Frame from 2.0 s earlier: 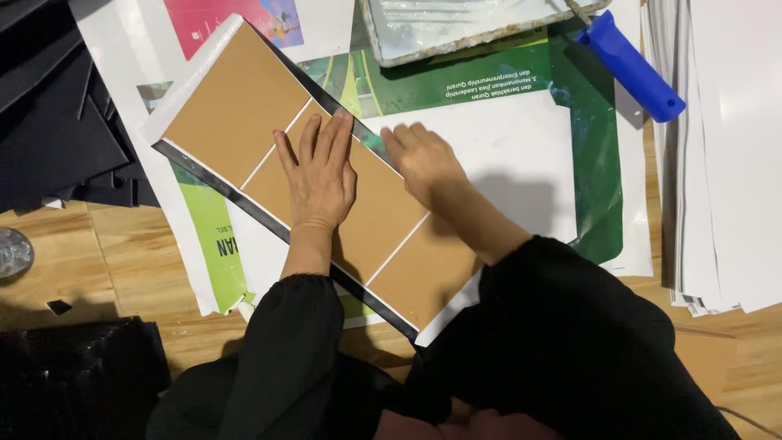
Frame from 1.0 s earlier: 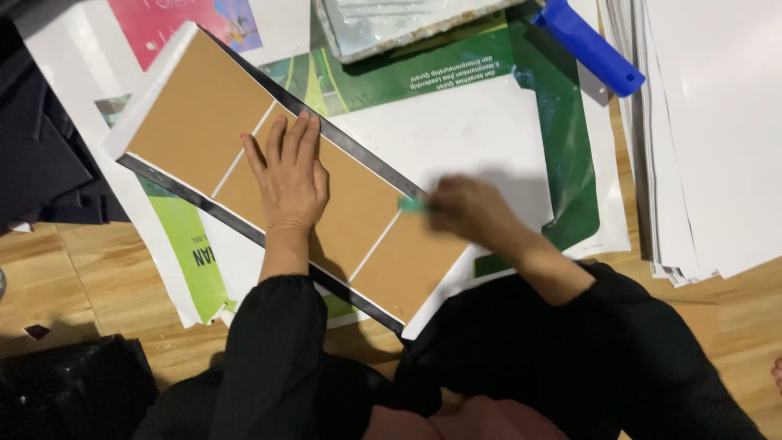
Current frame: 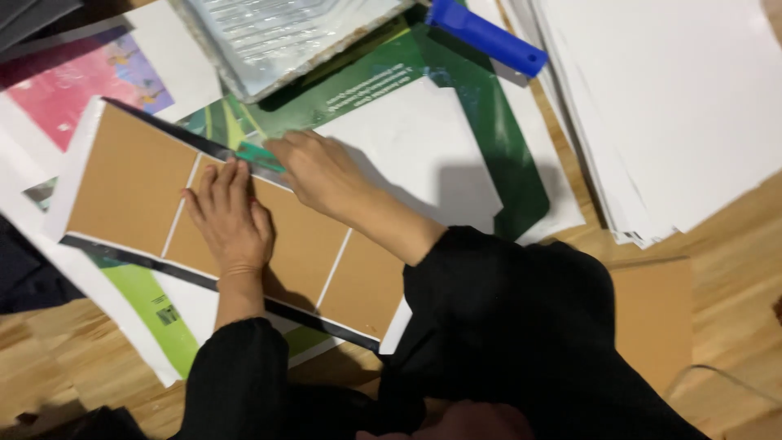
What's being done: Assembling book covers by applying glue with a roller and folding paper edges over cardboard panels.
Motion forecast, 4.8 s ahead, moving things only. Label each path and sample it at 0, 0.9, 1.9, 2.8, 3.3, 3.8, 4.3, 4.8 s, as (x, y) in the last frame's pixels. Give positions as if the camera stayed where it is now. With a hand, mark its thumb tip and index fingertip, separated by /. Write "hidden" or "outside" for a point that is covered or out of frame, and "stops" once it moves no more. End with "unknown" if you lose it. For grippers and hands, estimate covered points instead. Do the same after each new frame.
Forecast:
three-panel cardboard book cover: (247, 229) (234, 227) (228, 229) (242, 239) (246, 237) (253, 239) (257, 236) (323, 270)
small flat green creasing tool: (263, 156) (201, 157) (252, 146) (361, 201) (443, 208) (424, 228) (443, 227) (419, 194)
left hand: (255, 204)/(246, 163) (246, 197)/(240, 179) (278, 209)/(199, 157) (301, 225)/(263, 166) (307, 234)/(315, 174) (326, 246)/(310, 177) (318, 216)/(303, 173) (365, 242)/(347, 192)
right hand: (286, 175)/(270, 150) (242, 168)/(215, 160) (267, 156)/(247, 140) (379, 217)/(358, 186) (452, 226)/(452, 188) (415, 249)/(428, 232) (430, 278)/(420, 232) (414, 181)/(428, 187)

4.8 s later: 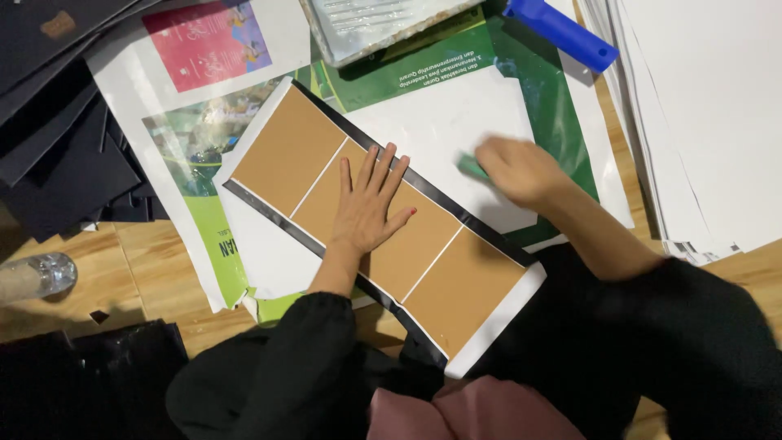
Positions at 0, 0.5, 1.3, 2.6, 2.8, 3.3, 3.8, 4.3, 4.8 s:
three-panel cardboard book cover: (373, 226) (366, 225) (363, 217) (364, 216) (362, 213) (365, 212) (366, 213) (375, 221) (373, 225)
small flat green creasing tool: (473, 167) (329, 108) (307, 85) (311, 98) (332, 135) (352, 122) (397, 166) (452, 203) (451, 217)
left hand: (415, 207)/(406, 158) (406, 205)/(397, 173) (392, 200)/(387, 173) (403, 199)/(383, 191) (401, 196)/(388, 168) (405, 199)/(392, 170) (418, 215)/(377, 143) (420, 224)/(399, 149) (419, 215)/(391, 152)
right hand: (471, 153)/(482, 164) (339, 124)/(339, 112) (316, 105)/(316, 90) (319, 113)/(321, 101) (334, 142)/(336, 133) (360, 131)/(348, 114) (398, 175)/(404, 163) (450, 215)/(456, 198) (460, 225)/(460, 217)

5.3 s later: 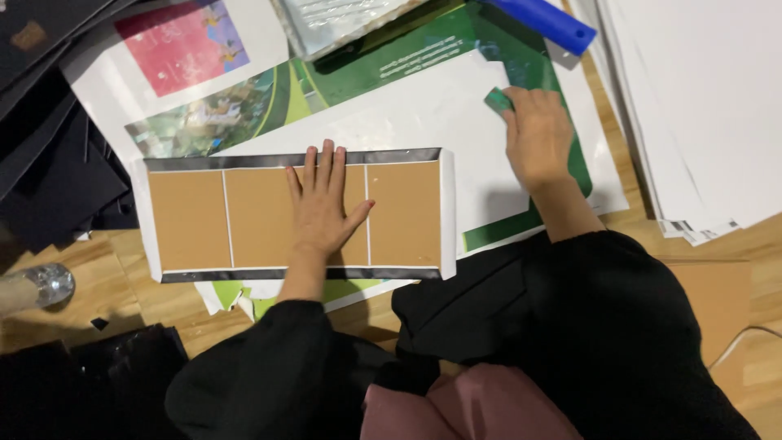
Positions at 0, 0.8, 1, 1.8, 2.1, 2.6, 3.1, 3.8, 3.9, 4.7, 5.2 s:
three-panel cardboard book cover: (297, 215) (292, 216) (287, 218) (285, 213) (289, 217) (287, 213) (287, 214) stops
small flat green creasing tool: (500, 103) (512, 119) (512, 119) (512, 119) (512, 119) (512, 119) (512, 119) (421, 130) (422, 146) (442, 231) (416, 191)
left hand: (374, 203)/(342, 149) (349, 176)/(305, 142) (410, 201)/(377, 134) (420, 206)/(405, 121) (413, 204)/(416, 124) (419, 201)/(404, 117) (423, 202)/(401, 124) (417, 208)/(397, 123) (417, 208)/(398, 123) (391, 211)/(401, 123) (378, 203)/(382, 123)
right hand: (507, 113)/(507, 96) (430, 198)/(449, 168) (429, 193)/(444, 165) (422, 220)/(425, 159) (416, 224)/(427, 159) (434, 272)/(428, 222) (450, 232)/(445, 222) (432, 146)/(428, 129) (434, 165)/(431, 150) (439, 241)/(443, 233) (433, 206)/(428, 197)

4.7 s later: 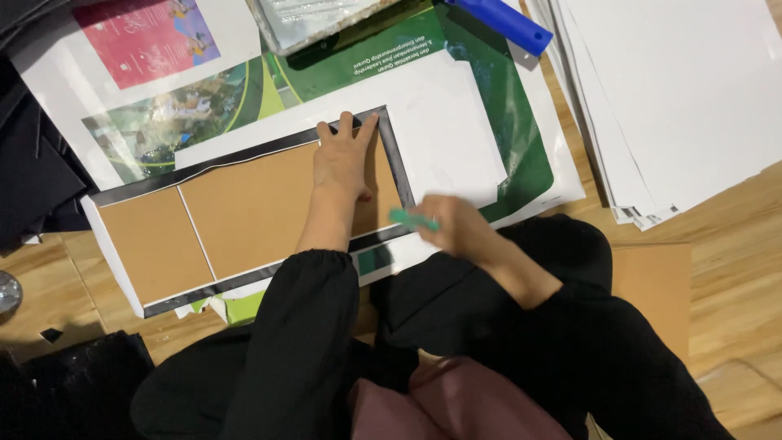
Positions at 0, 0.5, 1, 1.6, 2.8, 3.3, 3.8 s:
three-panel cardboard book cover: (254, 211) (253, 211) (261, 213) (264, 209) (295, 224) (297, 222) (271, 191)
small flat green creasing tool: (414, 220) (388, 184) (455, 163) (510, 138) stops
left hand: (364, 202)/(372, 116) (350, 196)/(353, 117) (373, 208)/(369, 137) (231, 170)/(233, 154) (288, 180)/(244, 152) (354, 186)/(257, 167) (334, 193)/(265, 128)
right hand: (411, 230)/(415, 222) (405, 199)/(399, 190) (457, 180)/(461, 157) (420, 146)/(421, 114) (377, 146)/(386, 143) unknown

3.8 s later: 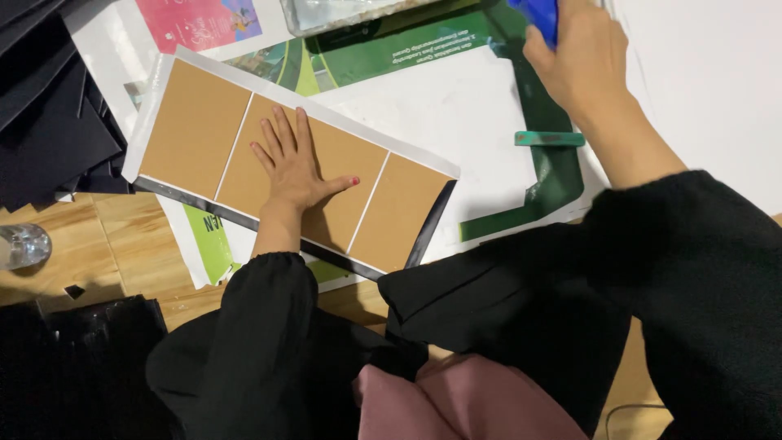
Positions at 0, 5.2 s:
three-panel cardboard book cover: (297, 171) (274, 167)
left hand: (359, 179)/(297, 107) (384, 215)/(328, 151)

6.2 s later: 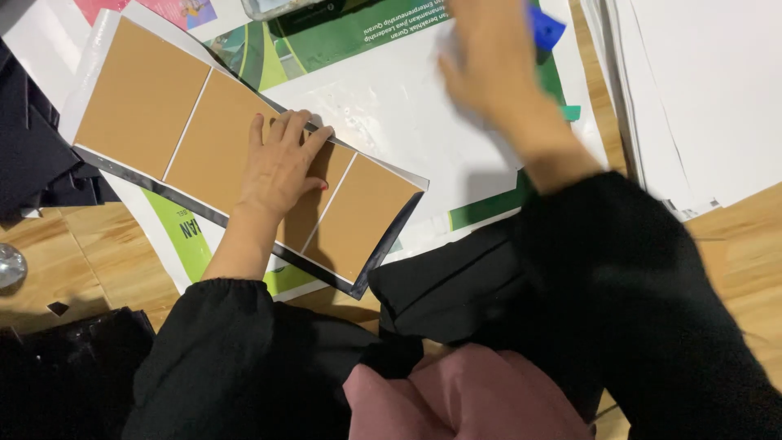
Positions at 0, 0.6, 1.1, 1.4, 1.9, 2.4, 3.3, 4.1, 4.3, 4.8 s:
small flat green creasing tool: (569, 114) (569, 114) (569, 114) (569, 114) (569, 114) (569, 114) (383, 194) (310, 136) (331, 167) (363, 146)
left hand: (321, 187)/(327, 131) (322, 182)/(335, 135) (399, 231)/(387, 193) (411, 238)/(407, 216) (386, 214)/(400, 169) (373, 217)/(373, 161) (364, 205)/(344, 151) (303, 161)/(283, 114) stops

